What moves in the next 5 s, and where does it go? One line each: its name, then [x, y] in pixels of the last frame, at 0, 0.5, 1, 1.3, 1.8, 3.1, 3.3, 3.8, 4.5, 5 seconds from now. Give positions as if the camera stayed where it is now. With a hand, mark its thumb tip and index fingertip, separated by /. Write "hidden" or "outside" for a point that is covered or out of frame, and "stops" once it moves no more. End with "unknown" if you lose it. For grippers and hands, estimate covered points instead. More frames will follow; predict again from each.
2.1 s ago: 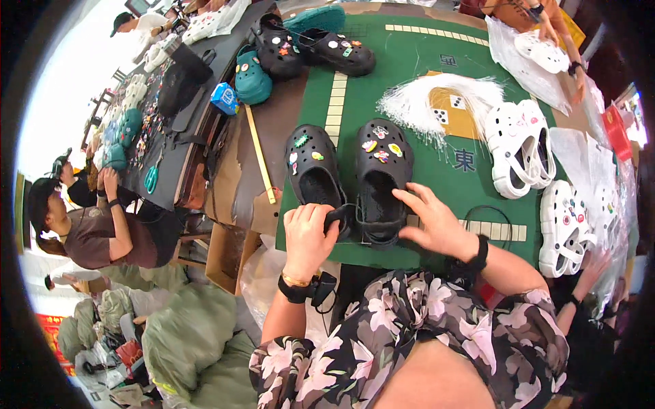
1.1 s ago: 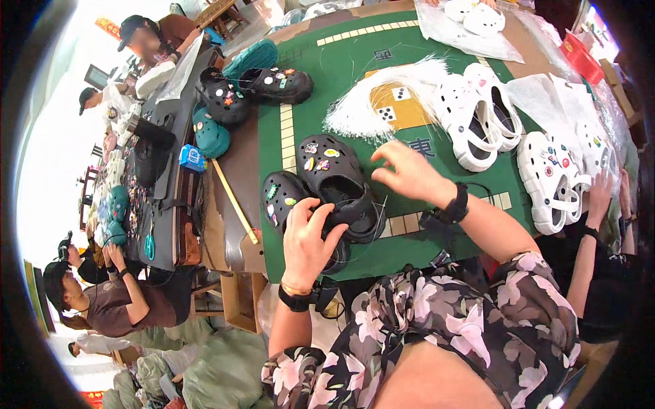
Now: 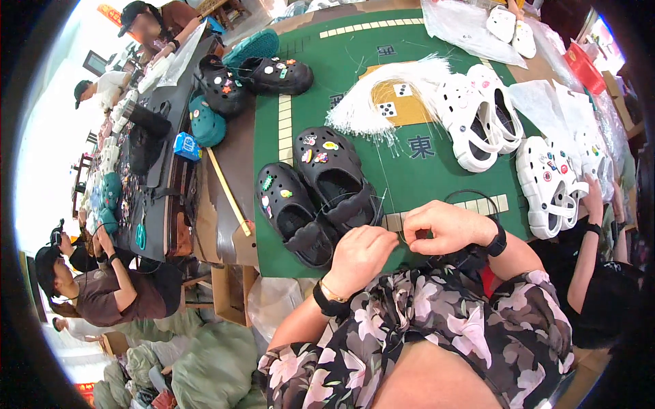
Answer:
thin white plastic tag fastener: [400, 235] [388, 219] [363, 241] [346, 255] [343, 253] [362, 230] [359, 214] [353, 199] [341, 189] [322, 194]
left hand: [392, 245]/[394, 235] [384, 228]/[387, 220] [372, 289]/[373, 288] [345, 267]/[347, 262] [295, 253]/[288, 240] [323, 204]/[327, 202] [335, 192]/[333, 194] [348, 187]/[353, 190] [334, 194]/[338, 190] [313, 199]/[314, 192]
right hand: [415, 248]/[416, 244] [392, 165]/[377, 148] [382, 138]/[359, 122] [368, 176]/[359, 170] [362, 261]/[368, 258] [389, 256]/[394, 254] [379, 256]/[387, 251] [367, 229]/[370, 225] [340, 198]/[338, 183] [340, 197]/[337, 194]

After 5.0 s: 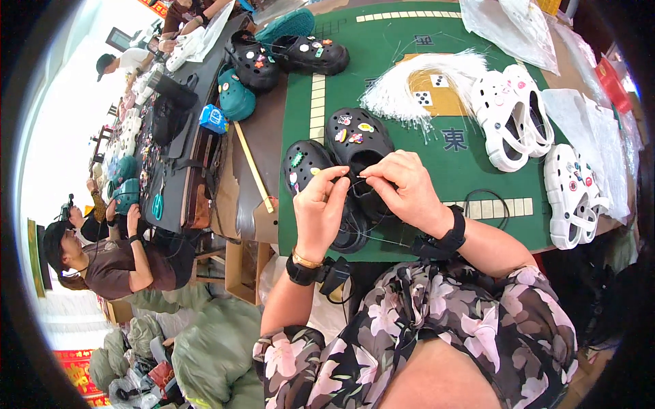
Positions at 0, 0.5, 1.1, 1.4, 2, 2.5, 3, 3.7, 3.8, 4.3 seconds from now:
black clog with green and yellow charms: [308, 172] [308, 172] [308, 172] [308, 172] [308, 172] [308, 172] [308, 172] [308, 172] [308, 172] [331, 177]
black clog with pink and yellow charms: [361, 153] [361, 153] [361, 153] [361, 153] [361, 153] [361, 153] [361, 153] [361, 153] [361, 153] [371, 166]
thin white plastic tag fastener: [354, 176] [355, 181] [357, 183] [361, 184] [372, 178] [371, 165] hidden hidden hidden hidden
left hand: [344, 180]/[346, 173] [345, 185]/[345, 179] [348, 187]/[349, 180] [352, 186]/[352, 182] [368, 183]/[365, 182] [367, 175]/[359, 179] [367, 176]/[362, 178] [374, 180]/[367, 172] [372, 181]/[364, 172] [336, 189]/[323, 184]
right hand: [372, 180]/[369, 177] [366, 185]/[367, 181] [367, 188]/[368, 186] [369, 186]/[370, 185] [379, 175]/[379, 175] [380, 165]/[379, 162] [381, 160]/[380, 156] [376, 176]/[377, 166] [379, 168]/[380, 160] [391, 169]/[384, 146]

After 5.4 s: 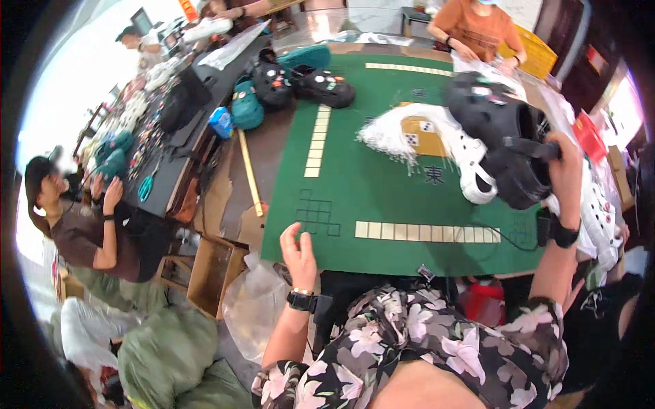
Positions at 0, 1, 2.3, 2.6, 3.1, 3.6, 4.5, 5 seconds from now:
black clog with orange star charm: [324, 88] [324, 88] [324, 88] [324, 88] [321, 100] [337, 103] [352, 104] [376, 107]
black clog with orange star charm: [271, 82] [271, 82] hidden hidden hidden hidden hidden [340, 141]
left hand: [305, 235]/[298, 225] [339, 222]/[329, 218] [335, 225]/[328, 224] [336, 226]/[329, 225] [333, 226]/[327, 226] [333, 223]/[328, 223] [326, 220]/[313, 202] [318, 223]/[303, 205]
right hand: [555, 158]/[549, 136] [409, 73]/[393, 57] [354, 81]/[328, 72] [351, 79]/[327, 68] [340, 80]/[328, 72] [355, 86]/[352, 77] unknown

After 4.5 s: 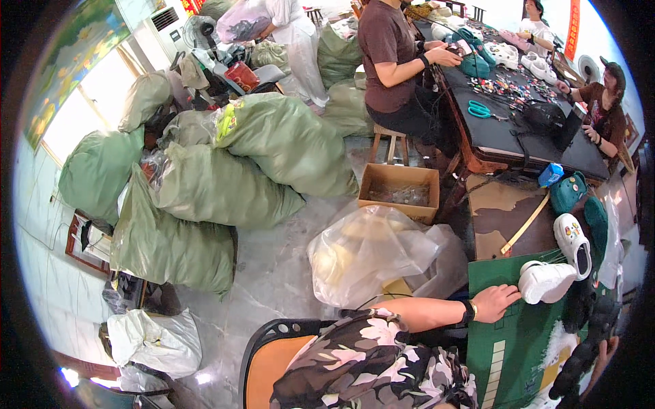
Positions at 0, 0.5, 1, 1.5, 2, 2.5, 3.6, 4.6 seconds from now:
black clog with orange star charm: [603, 314] hidden hidden [584, 358] [556, 356] [544, 360] [545, 353] [559, 359]
black clog with orange star charm: hidden [587, 323] [594, 355] [546, 365] [520, 319] [496, 303] [489, 317] [515, 322]
left hand: [503, 308]/[519, 294] [504, 304]/[519, 289] [525, 289]/[537, 271] [538, 310]/[540, 300] [495, 303]/[502, 276] [491, 315]/[507, 285] [495, 331]/[511, 281] [509, 327]/[526, 307]

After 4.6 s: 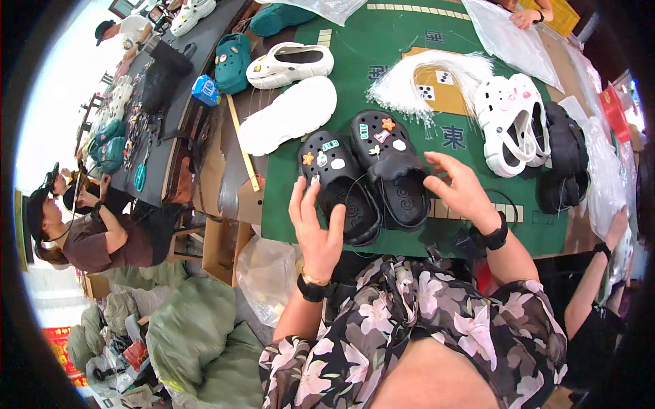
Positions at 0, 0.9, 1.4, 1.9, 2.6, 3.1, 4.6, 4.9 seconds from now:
black clog with orange star charm: [340, 187] [329, 179] [330, 188] [329, 184] [336, 183] stops
thin white plastic tag fastener: hidden hidden [444, 117] [450, 125] [442, 187] [446, 177] [380, 231] [379, 219]
left hand: [337, 207]/[315, 183] [361, 201]/[349, 178] [395, 193]/[384, 177] [394, 193]/[382, 175] [427, 204]/[429, 180] [438, 190]/[437, 182] [340, 224]/[340, 213] [309, 206]/[308, 198]
right hand: [426, 181]/[428, 154] [408, 188]/[400, 160] [447, 125]/[453, 125] [458, 132]/[462, 132] [452, 193]/[450, 194] [460, 176]/[456, 172] [402, 246]/[406, 245] [392, 228]/[398, 229]

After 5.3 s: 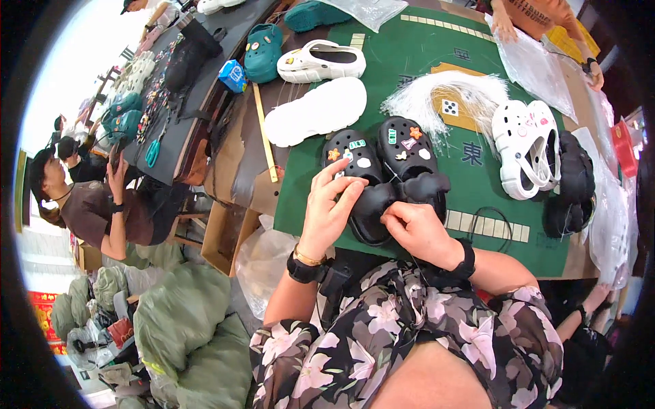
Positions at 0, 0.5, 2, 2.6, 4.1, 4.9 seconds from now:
thin white plastic tag fastener: [375, 202] [445, 200] [419, 155] [406, 161] stops
left hand: [353, 186]/[359, 184] [307, 154]/[319, 151] [408, 156]/[406, 151] [397, 161]/[399, 161] [404, 166]/[405, 155] [405, 165]/[404, 158]
right hand: [386, 219]/[389, 219] [475, 214]/[475, 211] [429, 170]/[430, 157] [415, 165]/[416, 162] stops

